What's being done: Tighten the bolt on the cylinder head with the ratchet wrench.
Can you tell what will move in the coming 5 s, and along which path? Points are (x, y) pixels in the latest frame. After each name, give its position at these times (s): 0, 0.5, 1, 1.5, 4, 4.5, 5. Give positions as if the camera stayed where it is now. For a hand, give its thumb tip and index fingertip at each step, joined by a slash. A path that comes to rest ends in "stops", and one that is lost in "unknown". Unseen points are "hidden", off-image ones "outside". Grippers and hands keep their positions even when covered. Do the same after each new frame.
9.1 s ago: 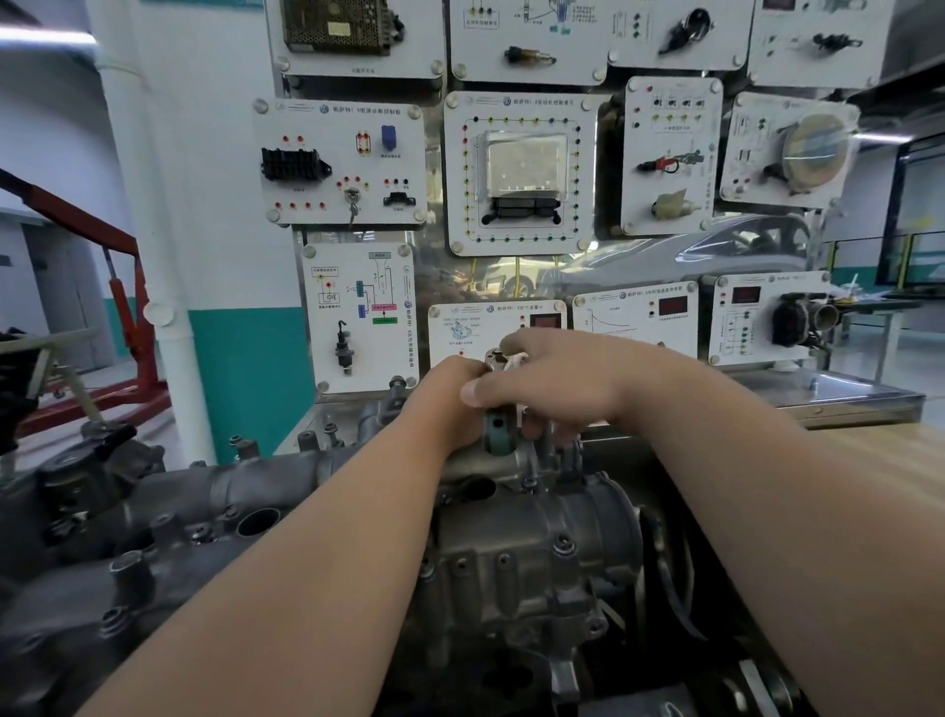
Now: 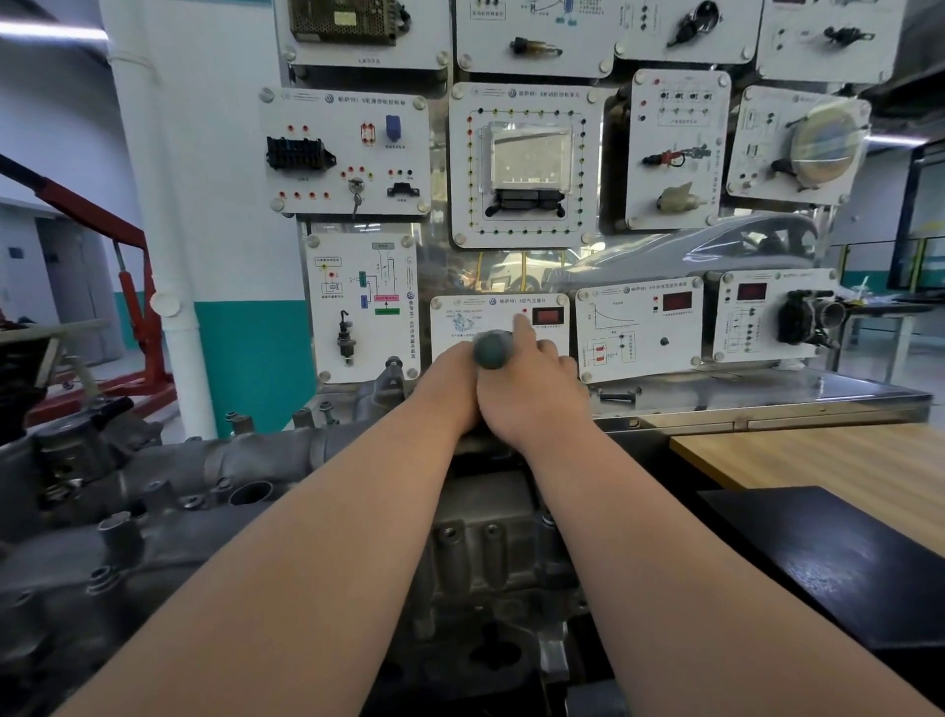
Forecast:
ratchet wrench with dark green handle: (492, 350) (545, 328) (576, 337) (573, 336) (492, 361) (573, 337) (499, 350)
left hand: (476, 371)/(481, 355) (482, 368)/(490, 355) (488, 386)/(489, 391) (489, 368)/(492, 383) unknown
right hand: (493, 350)/(513, 318) (490, 333)/(509, 324) (526, 333)/(518, 354) (516, 327)/(522, 364) (480, 351)/(494, 310) (523, 329)/(533, 359) (492, 344)/(505, 324)

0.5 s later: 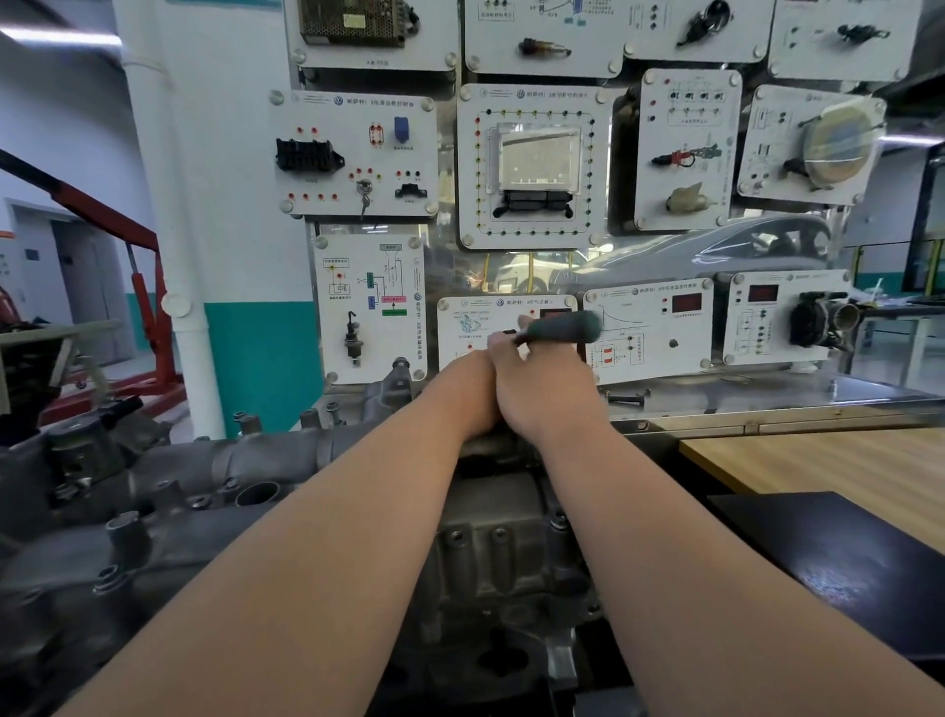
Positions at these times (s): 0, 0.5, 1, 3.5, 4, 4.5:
ratchet wrench with dark green handle: (554, 330) (584, 338) (582, 338) (499, 362) (581, 339) (507, 352)
left hand: (489, 370)/(498, 357) (495, 388)/(496, 393) (497, 370)/(500, 385) unknown
right hand: (498, 334)/(517, 325) (534, 335)/(526, 356) (523, 329)/(530, 366) (488, 353)/(502, 311) (531, 330)/(541, 361) (500, 345)/(512, 326)

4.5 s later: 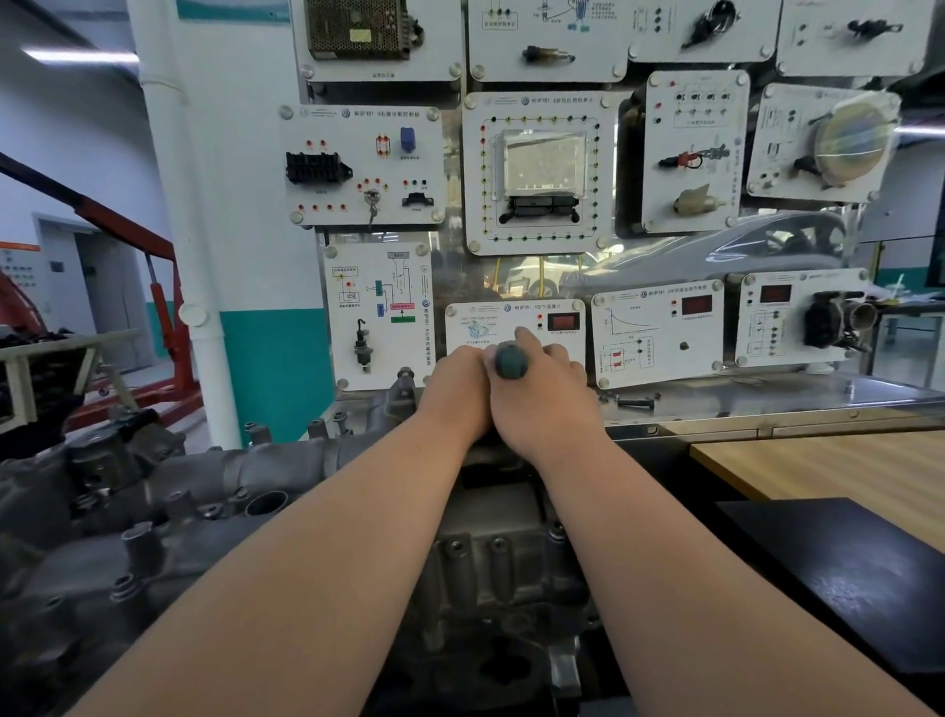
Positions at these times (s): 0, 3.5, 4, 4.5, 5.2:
ratchet wrench with dark green handle: (509, 361) (519, 373) (575, 345) (585, 350) (569, 344)
right hand: (502, 354)/(515, 334) (483, 350)/(519, 334) (503, 339)/(541, 325) (529, 341)/(536, 364) (507, 356)/(514, 369)

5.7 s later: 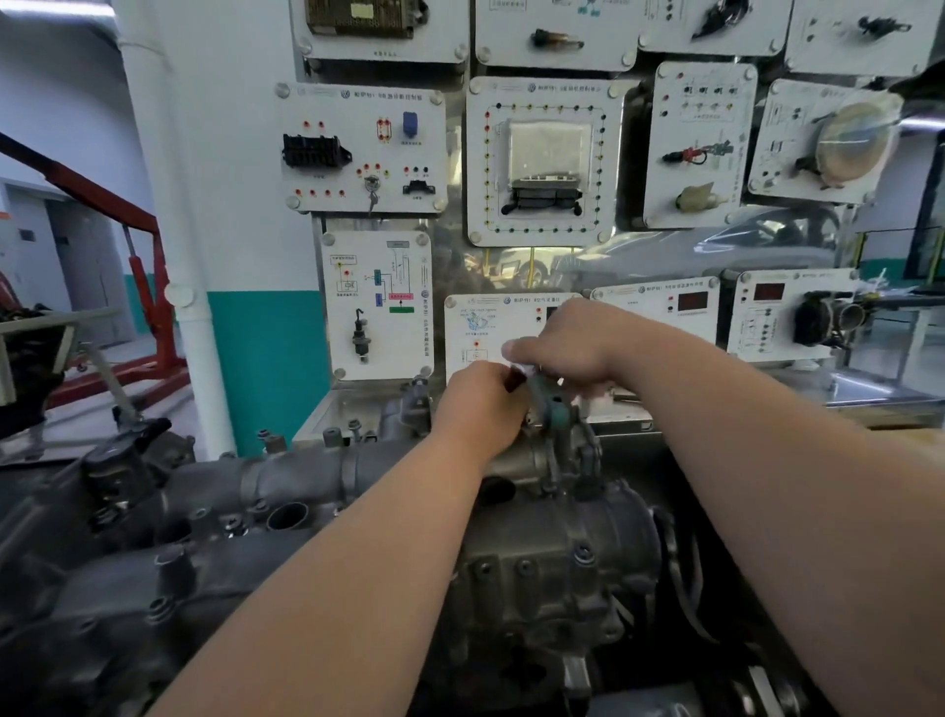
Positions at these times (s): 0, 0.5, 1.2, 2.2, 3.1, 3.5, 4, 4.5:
ratchet wrench with dark green handle: (548, 401) (514, 370) (518, 367) (599, 359) (584, 364) (555, 403) (597, 366) (594, 363)
left hand: (516, 385)/(513, 405) (526, 379)/(517, 398) (534, 379)/(527, 400) (532, 371)/(536, 401) (531, 380)/(515, 400) (537, 384)/(521, 397) (538, 383)/(523, 404) (539, 383)/(528, 402)
right hand: (505, 349)/(543, 381) (542, 374)/(515, 358) (534, 376)/(508, 360) (510, 377)/(531, 379) (507, 380)/(545, 381) (501, 372)/(550, 379) (515, 377)/(552, 371) (519, 382)/(544, 366)

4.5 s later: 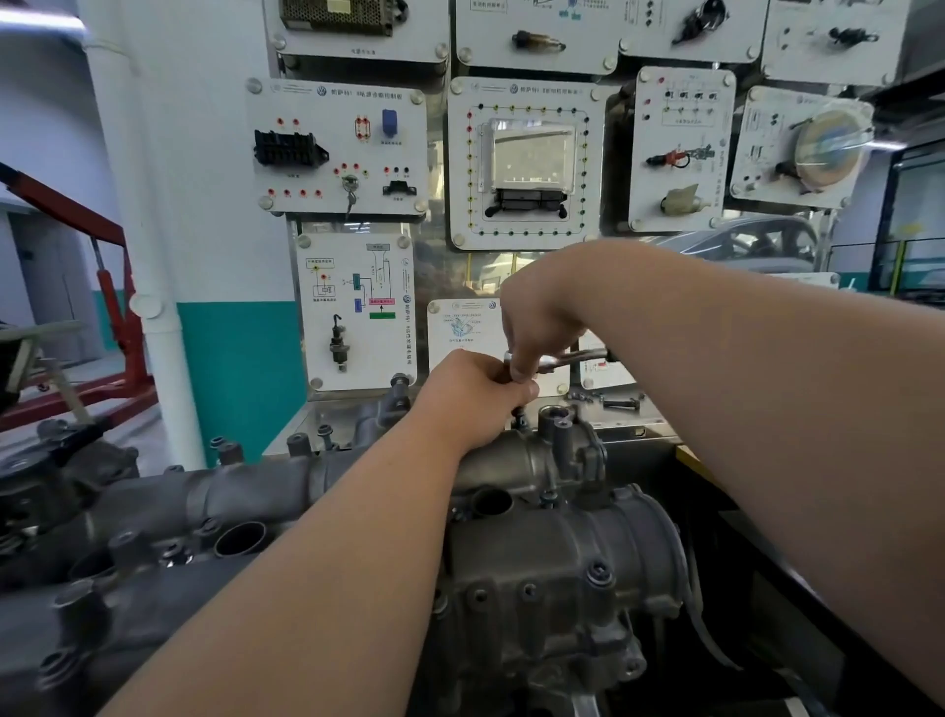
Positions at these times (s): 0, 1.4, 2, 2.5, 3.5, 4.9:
ratchet wrench with dark green handle: (594, 356) (505, 399) (497, 402) (588, 354) (596, 362) (601, 365)
right hand: (511, 379)/(538, 362) (495, 362)/(537, 375) (495, 360)/(534, 374) (495, 375)/(522, 374) (496, 379)/(512, 362) (512, 381)/(546, 368)

